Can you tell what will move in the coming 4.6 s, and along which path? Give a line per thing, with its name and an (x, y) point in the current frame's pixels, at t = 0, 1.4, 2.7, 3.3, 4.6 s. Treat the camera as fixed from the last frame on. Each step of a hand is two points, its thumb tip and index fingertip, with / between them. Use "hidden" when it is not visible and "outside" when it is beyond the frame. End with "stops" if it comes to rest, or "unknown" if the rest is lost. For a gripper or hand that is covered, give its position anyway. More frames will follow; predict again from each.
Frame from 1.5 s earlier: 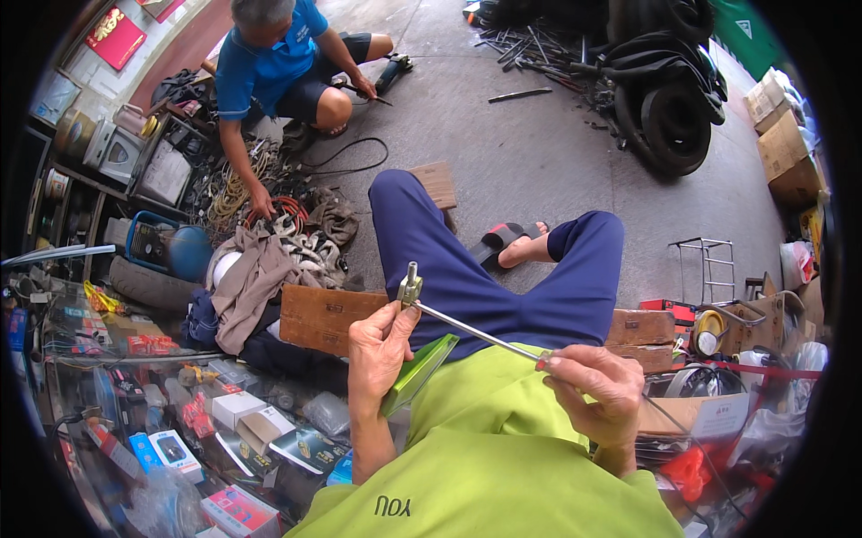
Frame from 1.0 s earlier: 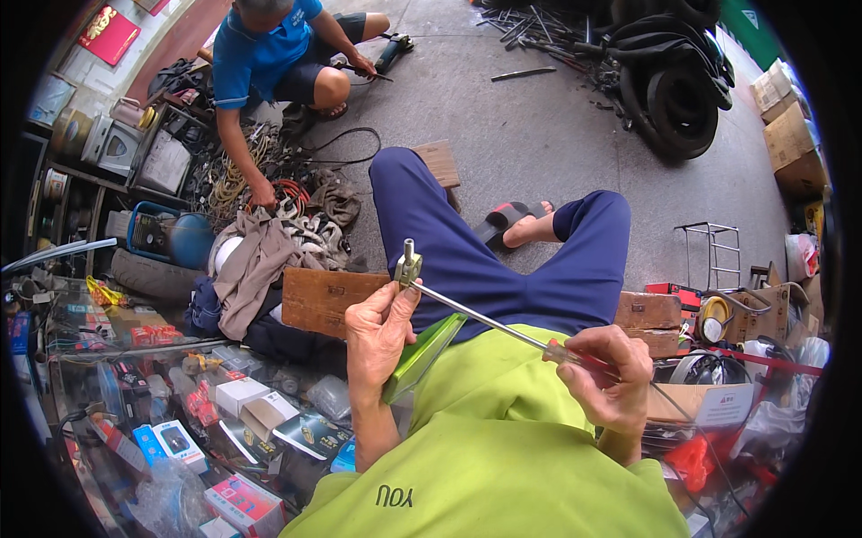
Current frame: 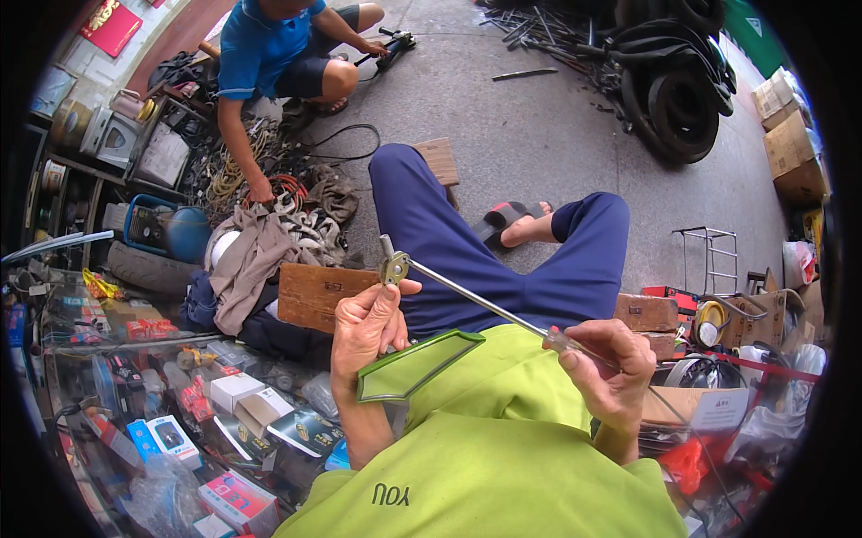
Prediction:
green side mirror with metal mount: (415, 360) (407, 356) (402, 345) stops
long screwdriver with red handle: (520, 321) (525, 317) (536, 315) (502, 330) (512, 328)
left hand: (392, 285)/(418, 288) (413, 296)/(416, 287) (377, 282)/(380, 259) (392, 283)/(394, 262) (404, 293)/(389, 262)
right hand: (559, 352)/(572, 337) (575, 337)/(581, 326) (574, 342)/(580, 336) (545, 360)/(555, 344) (558, 350)/(562, 335)

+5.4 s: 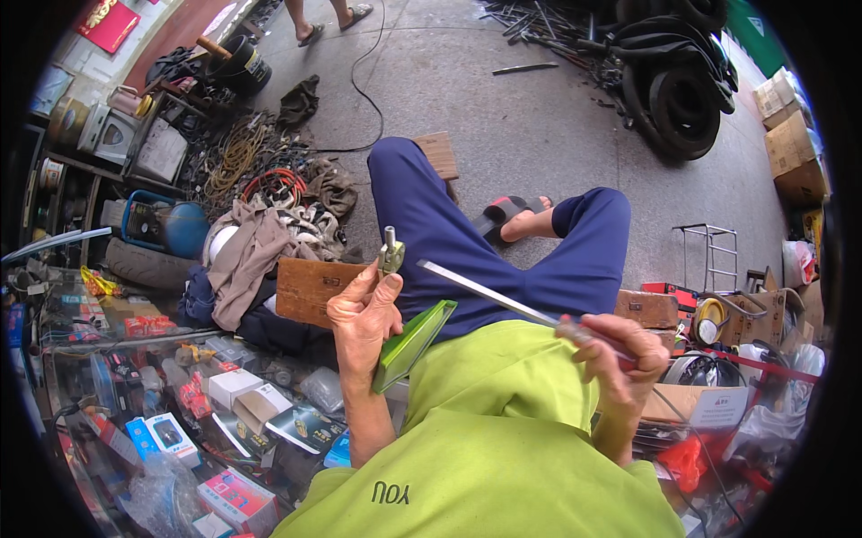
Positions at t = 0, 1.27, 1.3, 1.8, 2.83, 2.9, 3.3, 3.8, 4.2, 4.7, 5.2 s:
green side mirror with metal mount: (409, 340) (414, 345) (413, 345) (414, 341) (403, 330) (408, 321) (432, 329) (459, 337) (461, 337) (457, 340) (465, 349)
long screwdriver with red handle: (531, 312) (502, 314) (500, 316) (502, 318) (587, 252) (637, 260) (478, 258) (473, 234) (468, 240) (468, 232) (505, 192)
left hand: (400, 279)/(392, 256) (375, 270)/(399, 263) (376, 270)/(400, 262) (395, 275)/(399, 266) (364, 270)/(384, 284) (373, 270)/(388, 286) (438, 283)/(441, 283) (473, 305)/(471, 276) (475, 307)/(475, 282) (478, 307)/(478, 286) (423, 278)/(461, 275)
right hand: (586, 338)/(591, 315) (563, 343)/(556, 319) (561, 343)/(555, 320) (562, 345)/(561, 324) (660, 333)/(644, 292) (656, 333)/(637, 290) (487, 338)/(510, 316) (480, 317)/(500, 293) (482, 315)/(499, 303) (481, 298)/(496, 291) (512, 264)/(521, 260)

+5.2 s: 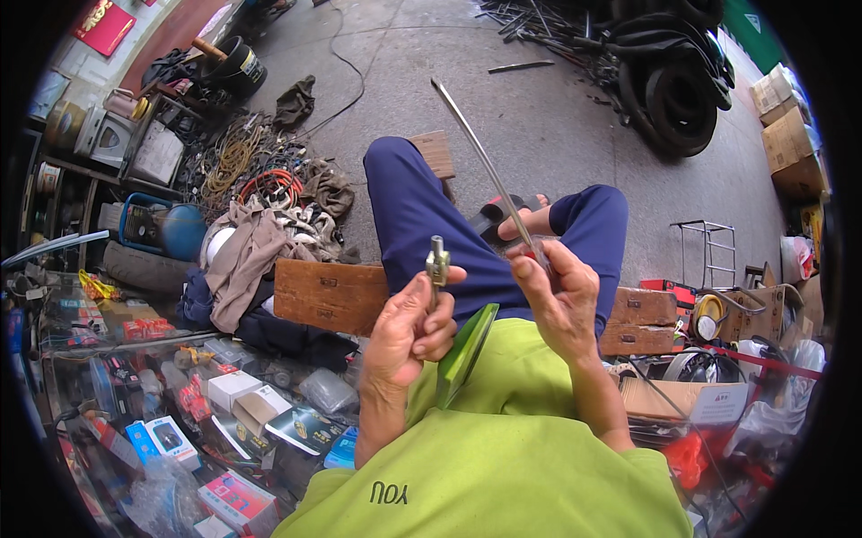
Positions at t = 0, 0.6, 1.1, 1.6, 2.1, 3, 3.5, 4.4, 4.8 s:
green side mirror with metal mount: (463, 348) (447, 346) (443, 349) (446, 353) (445, 349) (459, 349) (466, 351) (476, 348) (449, 317)
long screwdriver with red handle: (501, 191) (499, 316) (517, 323) (521, 328) (541, 315) (555, 321) (568, 318) (591, 323) (731, 318)
left hand: (420, 278)/(458, 275) (383, 271)/(423, 259) (390, 277)/(431, 277) (393, 278)/(434, 281) (396, 277)/(435, 277) (428, 284)/(451, 284) (429, 287)/(451, 292) (444, 287)/(466, 293) (448, 274)/(455, 249)
right hand: (509, 263)/(518, 259) (530, 353)/(541, 333) (559, 349)/(564, 321) (567, 358)/(574, 327) (597, 344)/(637, 295) (623, 333)/(621, 299) (641, 312)/(623, 292) (658, 326)/(660, 323) (722, 285)/(712, 257)

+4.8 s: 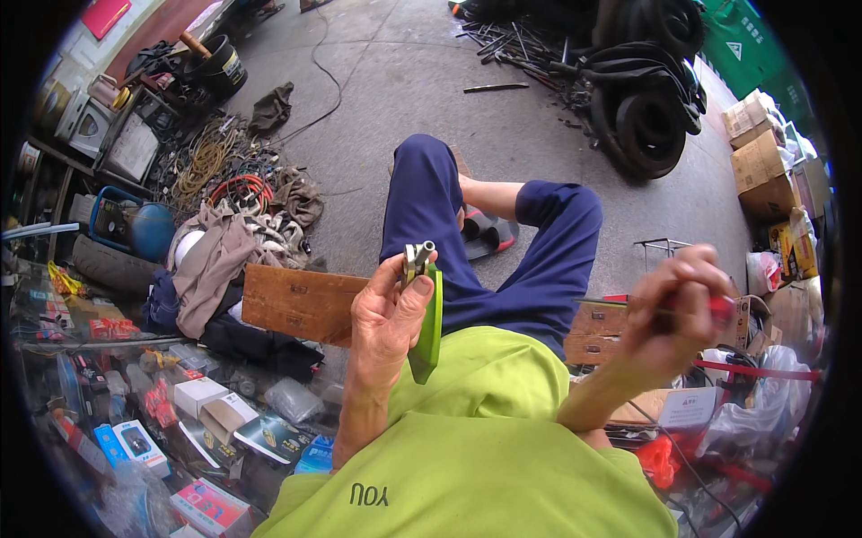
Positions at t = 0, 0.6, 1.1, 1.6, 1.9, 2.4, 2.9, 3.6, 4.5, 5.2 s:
green side mirror with metal mount: (427, 320) (434, 339) (437, 346) (438, 351) (450, 353) (451, 361) (459, 373) (466, 382) (465, 347) (428, 339)
long screwdriver with red handle: (694, 312) (481, 326) (481, 332) (476, 325) (490, 295) (480, 321) (633, 294) (603, 312) (584, 303) (543, 295)
left hand: (427, 278)/(434, 255) (441, 293)/(446, 265) (446, 302)/(453, 277) (441, 298)/(452, 283) (446, 302)/(463, 293) (444, 301)/(464, 306) (402, 279)/(460, 272) (424, 295)/(435, 249) (417, 295)/(446, 261) (411, 313)/(421, 270)
right hand: (684, 283)/(674, 260) (442, 304)/(443, 279) (445, 305)/(447, 290) (444, 304)/(446, 292) (452, 281)/(452, 273) (459, 310)/(450, 290) (760, 362)/(707, 321) (767, 382)/(708, 348) (751, 340)/(696, 271) (634, 291)/(619, 291)

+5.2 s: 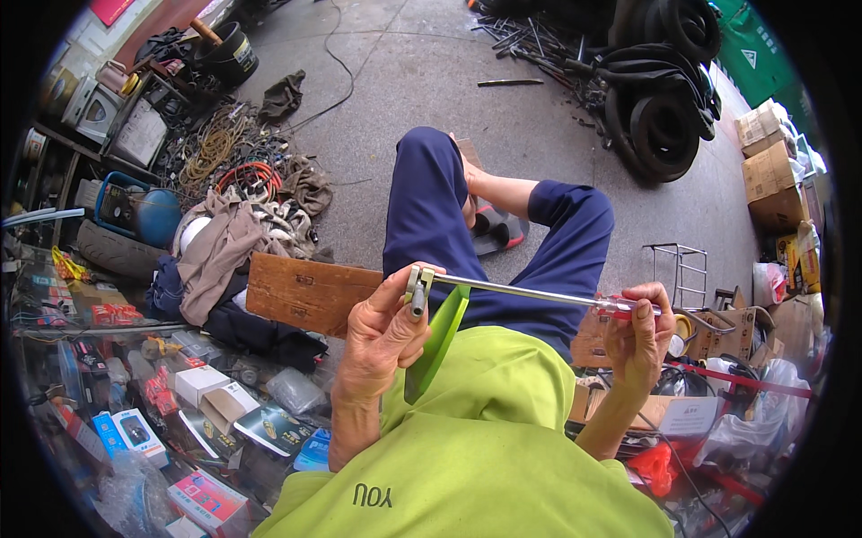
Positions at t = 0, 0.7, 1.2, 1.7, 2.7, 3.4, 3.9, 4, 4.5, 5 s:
green side mirror with metal mount: (438, 339) (433, 357) (434, 344) (455, 345) (468, 372) (474, 388) stops
long screwdriver with red handle: (555, 297) (583, 306) (591, 313) (582, 346) (604, 311) (610, 341) (597, 360) (595, 366) (605, 360) (607, 360)
left hand: (421, 312)/(432, 267) (376, 274)/(417, 258) (400, 280)/(426, 258) (443, 301)/(460, 272) (433, 296)/(470, 281) (433, 291)/(488, 293) (431, 295)/(491, 298) (432, 295)/(491, 297) (433, 307)/(455, 252) (435, 313)/(455, 277)
right hand: (647, 297)/(632, 297) (684, 314)/(660, 321) (686, 319)/(669, 317) (533, 326)/(558, 300) (564, 287)/(558, 263) (763, 418)/(709, 401) (721, 459)/(687, 439) (703, 472)/(676, 453) (742, 452)/(694, 439) (744, 451)/(700, 434)

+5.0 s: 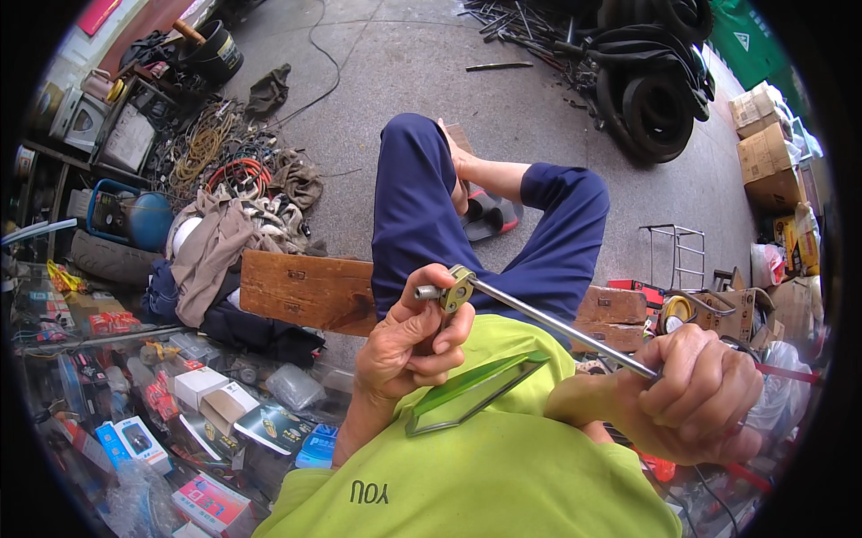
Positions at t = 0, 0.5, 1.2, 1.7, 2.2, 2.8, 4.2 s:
green side mirror with metal mount: (470, 389) (465, 358) (443, 339) (439, 343) (448, 352) (450, 359) (456, 356)
long screwdriver with red handle: (606, 350) (610, 337) (573, 282) (563, 281) (579, 282) (557, 303) (555, 311)
left hand: (425, 305)/(444, 266) (419, 302)/(460, 268) (401, 310)/(433, 258) (389, 310)/(423, 260) (375, 272)/(421, 257) (380, 274)/(429, 273) (382, 266)/(424, 287)
right hand: (749, 446)/(705, 428) (765, 417)/(741, 347) (669, 296)/(683, 254) (655, 293)/(669, 264) (668, 312)/(685, 285) (642, 321)/(663, 292) (632, 331)/(659, 303)

